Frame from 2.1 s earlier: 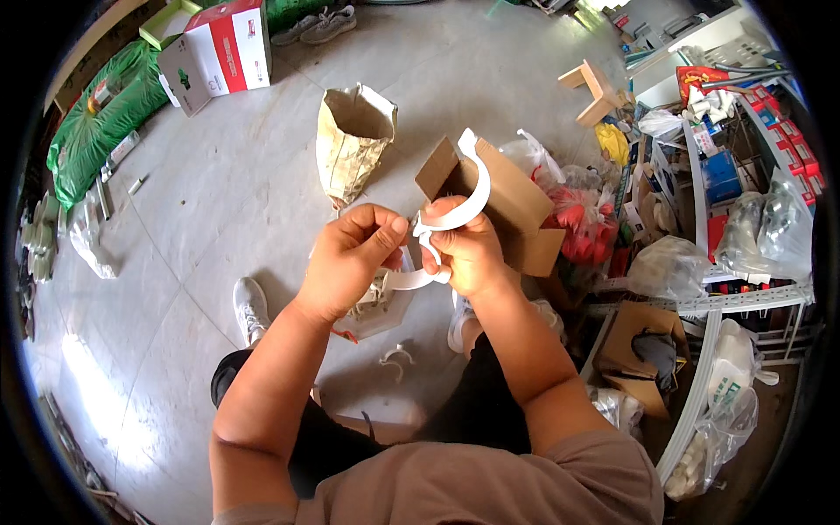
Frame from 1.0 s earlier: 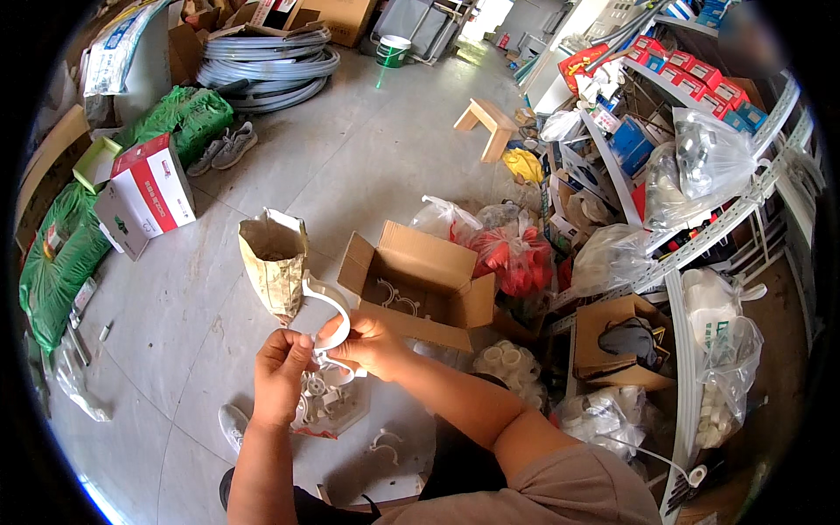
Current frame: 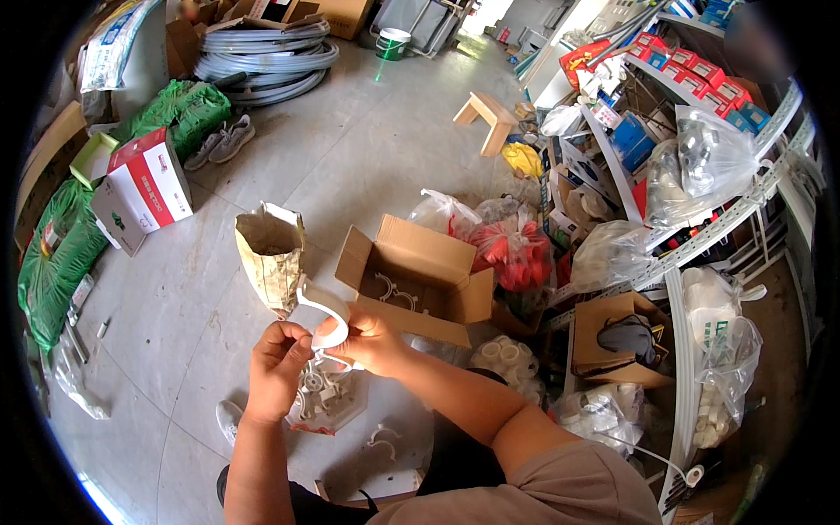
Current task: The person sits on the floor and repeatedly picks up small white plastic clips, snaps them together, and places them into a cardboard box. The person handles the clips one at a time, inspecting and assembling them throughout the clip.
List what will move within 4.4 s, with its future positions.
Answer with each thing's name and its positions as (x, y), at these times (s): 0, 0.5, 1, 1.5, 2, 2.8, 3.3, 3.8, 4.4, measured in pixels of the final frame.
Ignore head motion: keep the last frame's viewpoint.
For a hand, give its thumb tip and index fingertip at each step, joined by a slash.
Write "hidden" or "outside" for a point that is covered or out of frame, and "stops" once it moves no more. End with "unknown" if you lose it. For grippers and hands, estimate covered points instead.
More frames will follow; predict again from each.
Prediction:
white plastic pipe clamp: (327, 337) (322, 332) (338, 339) (316, 348) (316, 354) (353, 429) stops
white plastic pipe clamp: hidden hidden hidden hidden hidden hidden (333, 386) (330, 359) (304, 323)
left hand: (306, 339)/(306, 342) (303, 334)/(311, 344) (316, 343)/(316, 345) (311, 337)/(317, 345) (311, 341)/(317, 347) (250, 339)/(253, 330) (257, 330)/(261, 324) (316, 356)/(323, 336) (312, 338)/(307, 323)
right hand: (325, 345)/(324, 334) (328, 349)/(331, 347) (335, 345)/(328, 330) (341, 336)/(334, 326) (339, 340)/(330, 335) (378, 439)/(376, 437) (340, 388)/(334, 381) (340, 359)/(331, 335) (325, 332)/(321, 301)

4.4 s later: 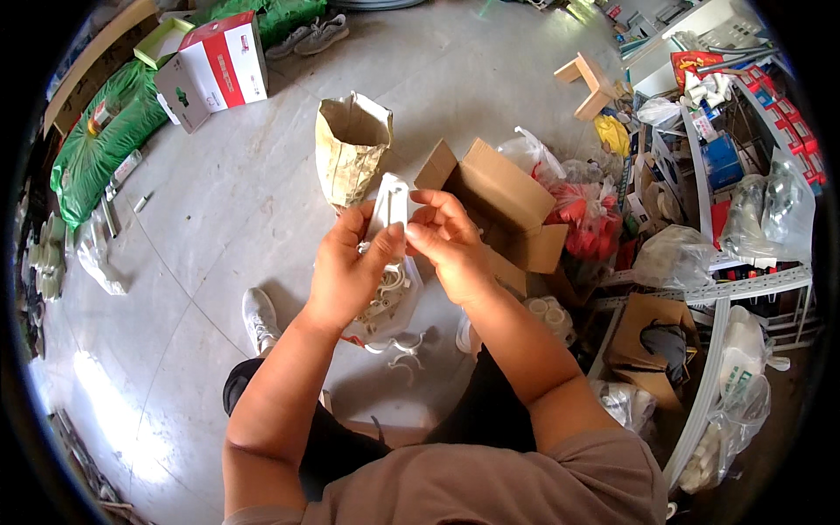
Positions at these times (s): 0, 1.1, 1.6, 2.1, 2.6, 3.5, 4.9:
white plastic pipe clamp: (390, 214) (423, 229) (429, 231) (416, 245) (418, 246) (418, 244) (402, 248)
left hand: (397, 231)/(391, 215) (421, 277)/(411, 226) (393, 231)/(388, 227) (395, 219)/(399, 235) (397, 231)/(395, 230) (396, 234)/(399, 234) (390, 232)/(388, 235)
right hand: (412, 229)/(413, 195) (437, 210)/(420, 192) (448, 205)/(429, 204) (429, 228)/(421, 200) (426, 229)/(418, 202) (424, 239)/(419, 203) (410, 249)/(406, 215)

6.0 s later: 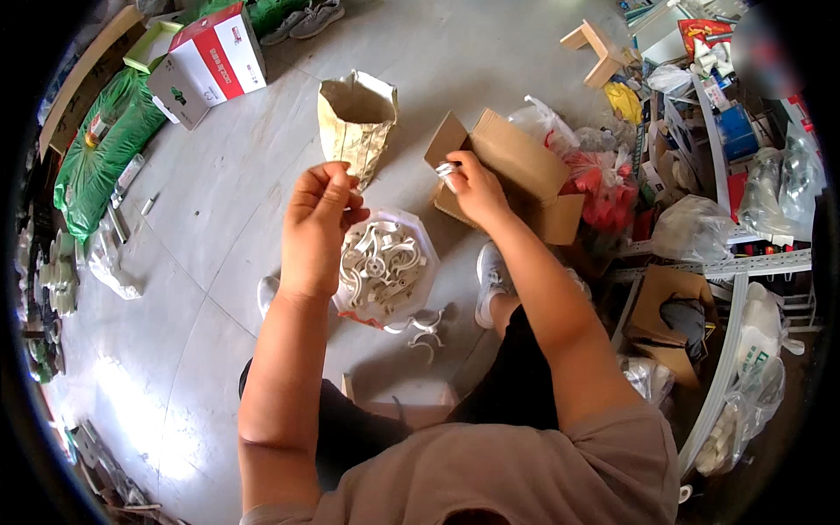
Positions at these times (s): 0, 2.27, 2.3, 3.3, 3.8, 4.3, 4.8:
white plastic pipe clamp: hidden (464, 204) (466, 203) (447, 212) (441, 209) (451, 208) (454, 218)
left hand: (338, 174)/(349, 168) (420, 225)/(431, 222) (419, 223)/(433, 223) (449, 270)/(451, 251) (453, 267)/(435, 241) (439, 252)/(432, 231) (410, 196)/(413, 201)
right hand: (454, 174)/(452, 158) (471, 187)/(443, 155) (472, 186)/(443, 155) (445, 221)/(421, 173) (442, 193)/(432, 163) (456, 182)/(430, 183) (474, 193)/(454, 192)

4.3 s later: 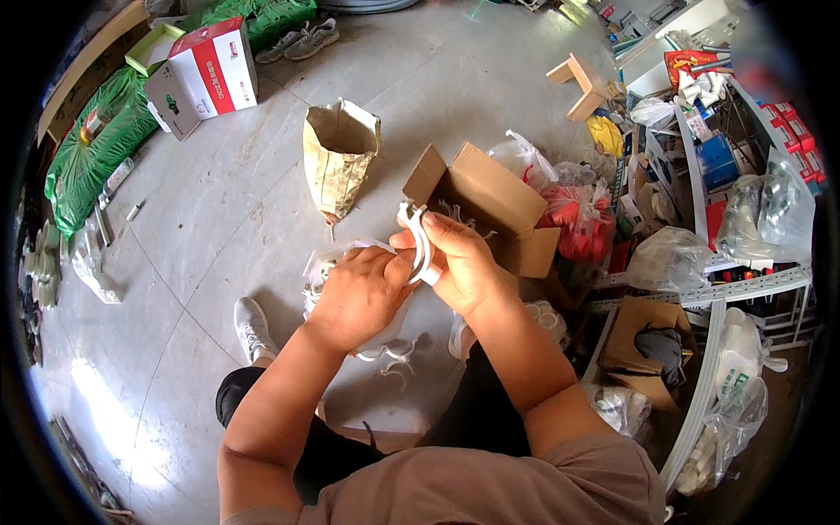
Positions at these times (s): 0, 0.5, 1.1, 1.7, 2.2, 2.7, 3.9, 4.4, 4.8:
white plastic pipe clamp: (420, 244) (407, 253) (374, 260) (400, 256) (408, 287) (372, 375) (399, 355) stops
left hand: (410, 284)/(404, 264) (382, 231)/(386, 234) (383, 238)/(384, 244) (379, 249)/(381, 251) (371, 250)/(375, 253) (305, 219)/(321, 218) (299, 221)/(315, 220) unknown
right hand: (428, 217)/(403, 217) (444, 229)/(425, 228) (417, 238)/(408, 244) (408, 261)/(401, 252) (410, 263)/(395, 260) (374, 376)/(383, 377) (404, 369)/(403, 365) (332, 305)/(329, 294) (337, 290)/(344, 281)

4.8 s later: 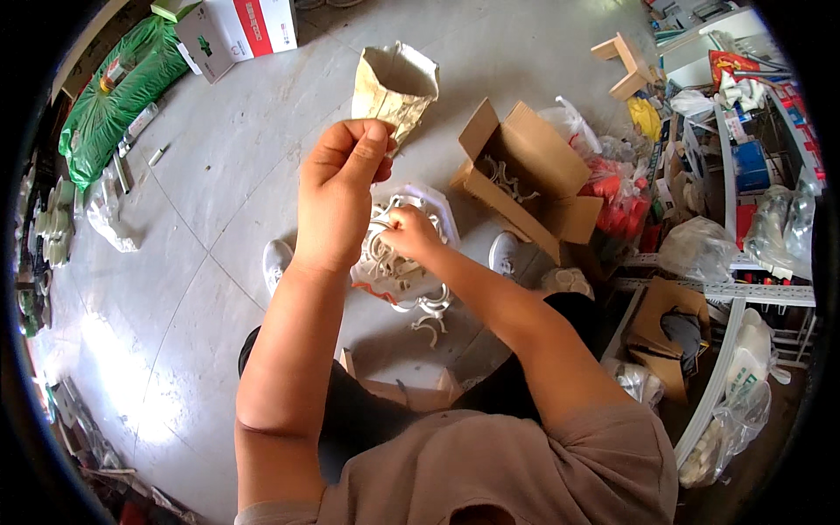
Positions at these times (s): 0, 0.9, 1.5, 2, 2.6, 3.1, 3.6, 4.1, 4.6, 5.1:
white plastic pipe clamp: (382, 232) (480, 174) (495, 189) (502, 164) (484, 187) (501, 243) (493, 206) (494, 224) (488, 186) hidden
left hand: (375, 128)/(388, 130) (442, 151)/(450, 155) (450, 156)/(449, 147) (473, 183)/(478, 174) (464, 173)/(468, 175) (464, 190)/(479, 180) (470, 176)/(468, 188) (470, 183)/(460, 186) (407, 138)/(416, 154) (389, 145)/(399, 157)
right hand: (384, 233)/(392, 224) (479, 193)/(482, 153) (497, 184)/(490, 140) (517, 160)/(520, 125) (492, 192)/(485, 195) (513, 183)/(507, 223) (503, 188)/(489, 203) (502, 184)/(490, 207) (494, 165)/(485, 173) (504, 192)/(513, 169)

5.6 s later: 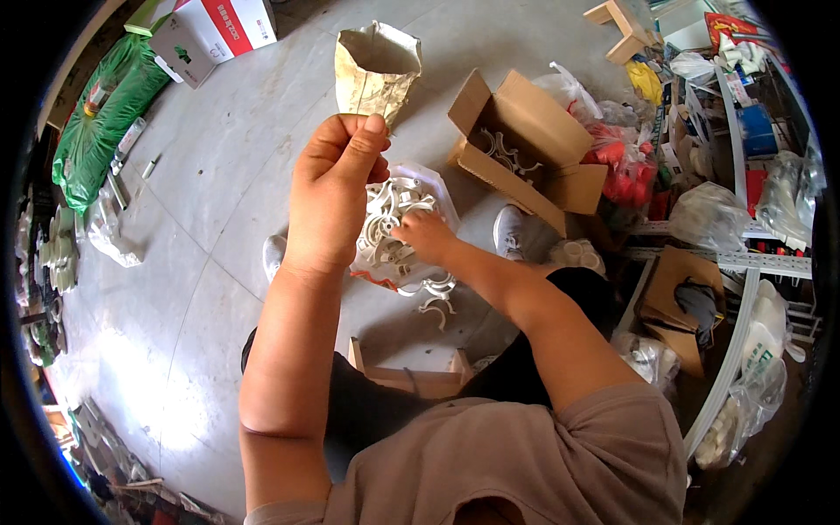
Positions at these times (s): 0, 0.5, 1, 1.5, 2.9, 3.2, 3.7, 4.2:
white plastic pipe clamp: hidden hidden (398, 219) (453, 166) (497, 153) (505, 144) (476, 140) (477, 132)
left hand: (372, 121)/(385, 133) (378, 113)/(389, 126) (375, 116)/(384, 130) (393, 137)/(395, 123) (484, 166)/(483, 142) (490, 184)/(484, 158) (450, 135)/(469, 132) (453, 161)/(447, 160)
right hand: (411, 239)/(404, 235) (411, 234)/(409, 230) (407, 238)/(403, 239) (443, 176)/(456, 151) (516, 138)/(498, 111) (532, 129)/(506, 112) (497, 152)/(486, 100) (495, 139)/(495, 95)

